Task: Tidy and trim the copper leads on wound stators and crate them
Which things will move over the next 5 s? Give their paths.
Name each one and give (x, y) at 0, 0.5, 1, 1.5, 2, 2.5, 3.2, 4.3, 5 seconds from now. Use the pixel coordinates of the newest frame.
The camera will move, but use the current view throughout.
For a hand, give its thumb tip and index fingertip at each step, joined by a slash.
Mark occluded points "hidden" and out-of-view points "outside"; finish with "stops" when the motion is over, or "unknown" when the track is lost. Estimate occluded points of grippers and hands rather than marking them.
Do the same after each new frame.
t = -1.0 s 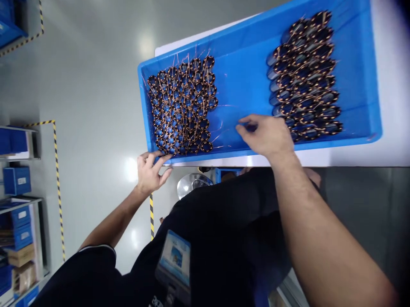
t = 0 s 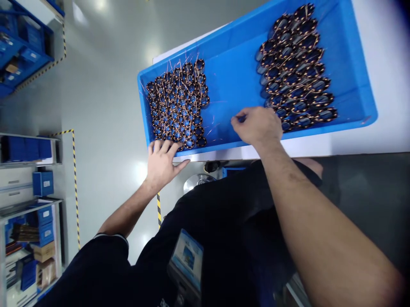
thin copper wire clippings: hidden hidden hidden hidden (211, 127) (210, 127) (210, 125) hidden (215, 119)
left hand: (188, 160)/(179, 146) (191, 158)/(185, 147) (191, 158)/(186, 148) (190, 157)/(186, 148) (191, 157)/(186, 148) (191, 156)/(185, 148) (190, 156)/(185, 147) (196, 148)/(187, 139) (197, 138)/(197, 135)
right hand: (234, 120)/(235, 119) (234, 120)/(234, 120) (223, 128)/(215, 132) (215, 127)/(209, 125) (217, 127)/(211, 127) (216, 127)/(212, 127) (207, 127)/(214, 126) (208, 123)/(214, 125) (224, 117)/(214, 122)

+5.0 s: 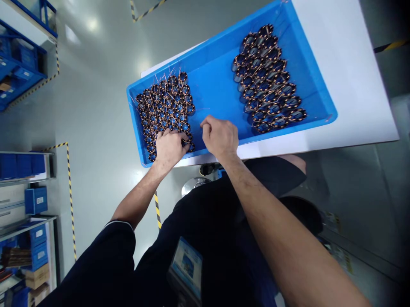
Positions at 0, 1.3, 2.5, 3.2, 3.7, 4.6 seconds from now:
left hand: (187, 144)/(186, 141) (181, 125)/(180, 121) (176, 105)/(174, 101) (177, 106)/(175, 102) (172, 88)/(171, 82) (173, 85)/(167, 83)
right hand: (208, 124)/(201, 128) (207, 127)/(200, 134) (199, 130)/(201, 133) (196, 133)/(202, 134) (195, 134)/(202, 132) (196, 137)/(202, 133)

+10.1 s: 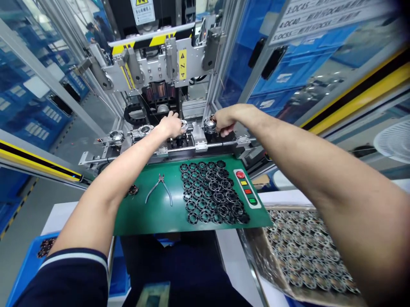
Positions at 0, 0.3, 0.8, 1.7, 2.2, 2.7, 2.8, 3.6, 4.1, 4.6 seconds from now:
copper-wound stator: (183, 125) (182, 124) (148, 164) (125, 202) stops
copper-wound stator: (213, 119) (225, 86) (191, 238) (136, 200) stops
black unwound stator core: hidden hidden hidden hidden (194, 219) (184, 224) (173, 230) (148, 227) (136, 228) (141, 231)
black unwound stator core: hidden hidden hidden hidden hidden (198, 225) (189, 232) (163, 223) (165, 224) (160, 226)
left hand: (183, 131)/(181, 123) (183, 133)/(180, 125) (150, 174)/(148, 173) (142, 226)/(140, 221) (196, 223)/(196, 217) (188, 232)/(182, 224) (175, 242)/(168, 218) (153, 229)/(150, 219) (142, 231)/(140, 221) (149, 233)/(146, 224)
right hand: (208, 131)/(212, 130) (211, 90)/(236, 105) (194, 250)/(199, 252) (183, 259)/(181, 252) (225, 238)/(222, 233) (198, 232)/(201, 231) (188, 244)/(193, 228) (159, 227)/(163, 216) (164, 230)/(163, 219) (156, 230)/(162, 219)

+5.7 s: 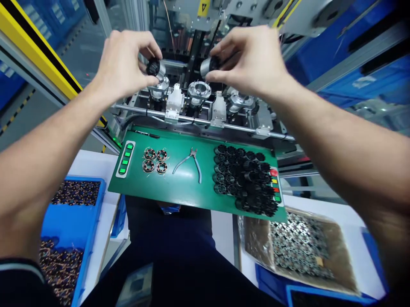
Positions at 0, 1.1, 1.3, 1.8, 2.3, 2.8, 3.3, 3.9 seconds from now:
black unwound stator core: (156, 68) (158, 75) (158, 77) (160, 80) (160, 76) stops
black unwound stator core: (210, 67) (203, 84) (202, 85) (197, 87) (204, 84) stops
black unwound stator core: hidden hidden hidden hidden (226, 190) (224, 187) (227, 218) (181, 194)
black unwound stator core: hidden hidden hidden hidden (239, 193) (237, 193) (254, 226) (205, 197)
left hand: (167, 91)/(156, 65) (162, 88)/(157, 71) (155, 89)/(156, 71) (161, 108)/(164, 78) (170, 122)/(160, 94) (223, 193)/(223, 191) (229, 231)/(218, 198) (182, 197)/(183, 187)
right hand: (203, 83)/(210, 60) (198, 82)/(209, 79) (198, 89)/(201, 81) (195, 111)/(197, 82) (235, 132)/(235, 113) (232, 193)/(232, 195) (234, 234)/(247, 206) (199, 199)/(202, 189)

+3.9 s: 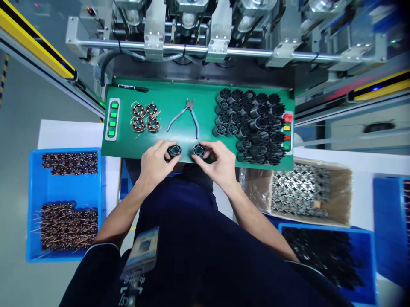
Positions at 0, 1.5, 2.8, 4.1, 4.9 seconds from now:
copper-wound stator: (138, 125) (138, 125) (138, 125) (138, 125) (109, 134)
black unwound stator core: (174, 151) outside outside outside outside
black unwound stator core: (199, 151) outside outside outside outside
left hand: (177, 156)/(176, 145) outside (246, 18)/outside (111, 112)/(106, 96) (123, 138)/(103, 131)
right hand: (194, 154)/(197, 144) outside (295, 33)/outside (314, 19)/outside (277, 140)/(289, 136)

